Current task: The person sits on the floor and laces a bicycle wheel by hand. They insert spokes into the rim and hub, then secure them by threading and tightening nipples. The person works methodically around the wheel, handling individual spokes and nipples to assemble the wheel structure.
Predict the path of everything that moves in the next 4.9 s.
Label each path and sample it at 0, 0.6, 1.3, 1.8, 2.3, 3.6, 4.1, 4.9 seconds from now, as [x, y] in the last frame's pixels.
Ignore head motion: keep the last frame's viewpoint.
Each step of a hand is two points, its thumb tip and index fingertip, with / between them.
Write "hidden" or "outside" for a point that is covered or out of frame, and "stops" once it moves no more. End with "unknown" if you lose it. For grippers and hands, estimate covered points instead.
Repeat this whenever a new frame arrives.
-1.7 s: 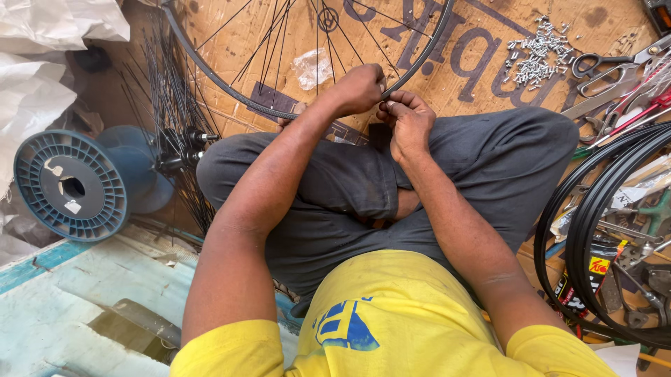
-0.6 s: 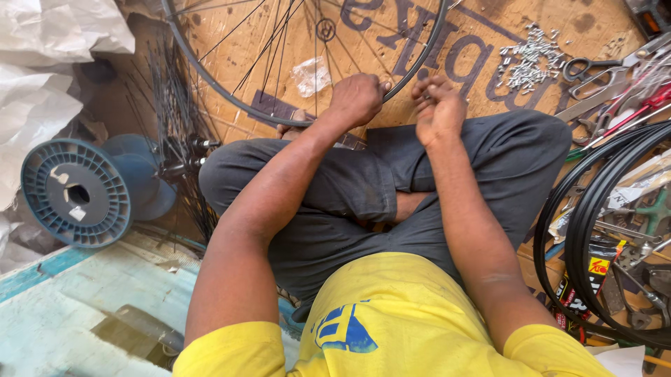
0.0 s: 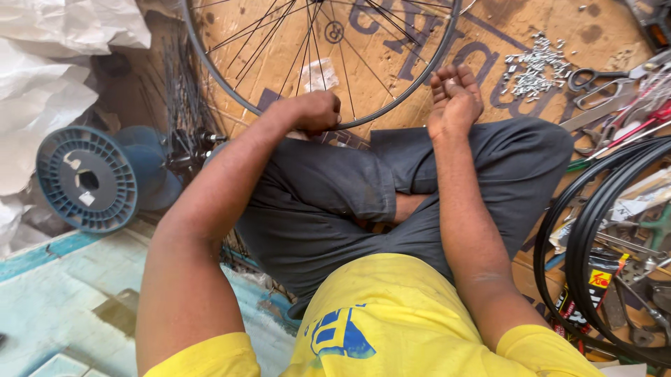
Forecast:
spoked bicycle wheel: [321, 37] [322, 32] [311, 10] outside [302, 3] [314, 68] [312, 69] [311, 49]
left hand: [335, 119]/[332, 123] [350, 116]/[335, 117] [348, 6]/[342, 21] outside outside [377, 83]/[368, 84] [377, 79]/[367, 81] [384, 87]/[375, 91]
right hand: [450, 80]/[458, 67] [459, 64]/[451, 66] [435, 82]/[444, 70] [442, 77]/[443, 69] [433, 76]/[432, 71] [380, 112]/[384, 109] [376, 107]/[383, 106] [382, 102]/[388, 101]

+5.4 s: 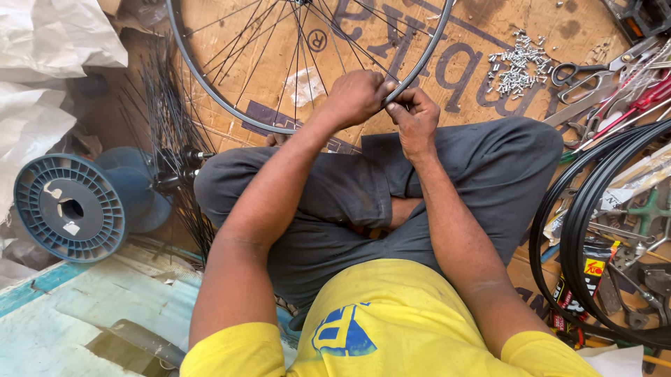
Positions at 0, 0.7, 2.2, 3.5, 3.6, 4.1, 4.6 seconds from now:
spoked bicycle wheel: [308, 40] [305, 38] [300, 57] [303, 59] stops
left hand: [388, 86]/[375, 95] [390, 85]/[377, 94] [353, 100]/[348, 100] [373, 98]/[372, 104] stops
right hand: [390, 103]/[392, 99] [390, 103]/[393, 101] [388, 109]/[392, 104] [379, 113]/[382, 112] [379, 112]/[382, 111] [377, 113]/[380, 113] [373, 111]/[382, 110]

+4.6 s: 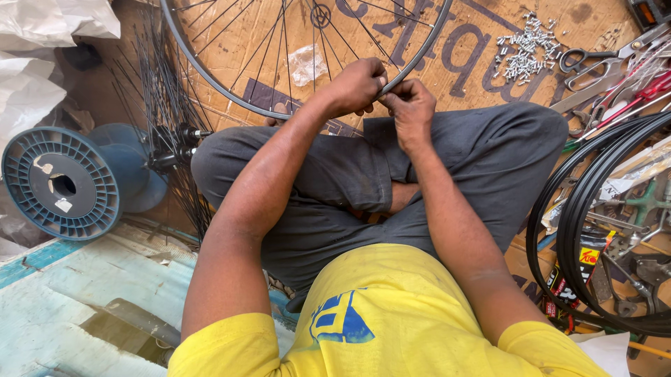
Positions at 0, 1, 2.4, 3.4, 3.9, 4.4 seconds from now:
spoked bicycle wheel: [306, 38] [310, 36] [326, 13] outside outside outside
left hand: [385, 76]/[382, 84] [387, 73]/[380, 77] [362, 97]/[351, 103] outside outside outside
right hand: [382, 93]/[392, 92] [391, 87]/[395, 84] [376, 120]/[378, 119] unknown

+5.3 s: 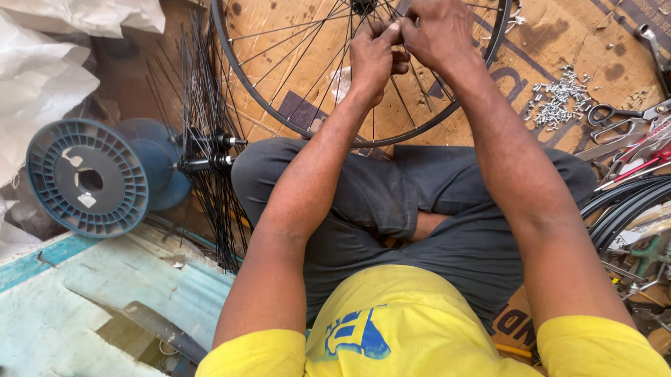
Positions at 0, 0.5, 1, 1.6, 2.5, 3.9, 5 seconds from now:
spoked bicycle wheel: [362, 29] [366, 26] [367, 30] [373, 25] [370, 25] [391, 73] [394, 66]
left hand: [394, 26]/[395, 30] [389, 28]/[396, 32] [387, 23]/[392, 31] [387, 22]/[396, 35] [408, 40]/[397, 54] [441, 122]/[428, 111] [456, 105]/[444, 99]
right hand: [406, 21]/[411, 16] [389, 14]/[394, 25] [422, 67]/[429, 77] [424, 72]/[418, 75] [468, 15]/outside [556, 115]/[563, 84] [504, 127]/[511, 121]

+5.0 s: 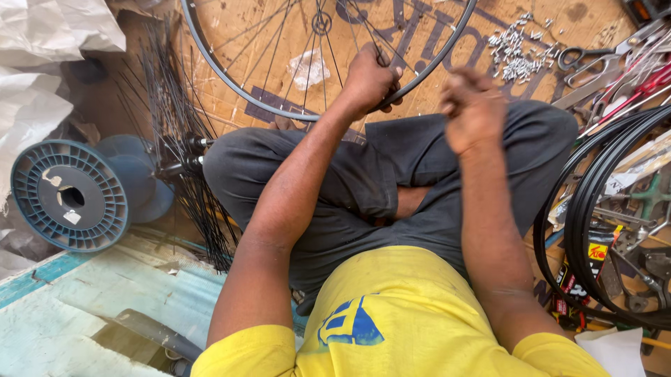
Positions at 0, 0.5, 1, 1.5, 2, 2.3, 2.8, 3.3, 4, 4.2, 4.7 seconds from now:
spoked bicycle wheel: [327, 37] [322, 50] [323, 53] [322, 52] [320, 39] [329, 0] outside outside [335, 8] [330, 12] [331, 22]
handful of small silver spoke nipples: hidden [429, 103] [421, 102] [424, 103] [425, 99] [426, 97] [429, 94] [426, 97] [438, 81] [442, 76] [434, 80]
left hand: [399, 65]/[386, 61] [402, 61]/[390, 59] [398, 63]/[388, 60] [397, 62]/[386, 57] [401, 73]/[394, 58] [407, 78]/[386, 89] [404, 79]/[395, 82] [403, 82]/[392, 88] [383, 103]/[367, 107] [376, 108]/[365, 109] [376, 112]/[362, 114]
right hand: [451, 79]/[457, 71] [410, 97]/[413, 92] [402, 94]/[407, 96] [402, 94]/[409, 96] [400, 96]/[409, 92] [405, 100]/[409, 95] [406, 95]/[410, 90] [404, 100]/[408, 96] [461, 52]/[460, 45] [443, 57]/[442, 49] [437, 62]/[435, 57]

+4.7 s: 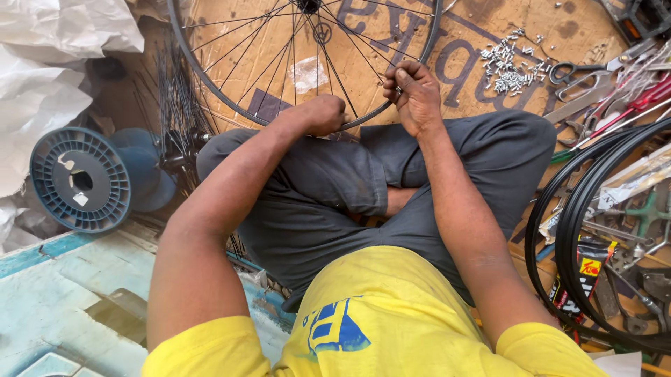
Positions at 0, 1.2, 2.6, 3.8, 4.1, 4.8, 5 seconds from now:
spoked bicycle wheel: [306, 34] [292, 60] [285, 61] [288, 64] [289, 67] [291, 61] [291, 52]
handful of small silver spoke nipples: [398, 89] hidden [381, 101] hidden hidden hidden hidden
left hand: [348, 118]/[337, 120] [361, 96]/[355, 96] [361, 77]/[359, 85] [358, 72]/[361, 83] [359, 74]/[361, 84] [367, 75]/[358, 84] [366, 74]/[355, 86]
right hand: [399, 72]/[399, 67] [381, 76]/[379, 73] [365, 97]/[373, 93] [365, 93]/[372, 91] stops

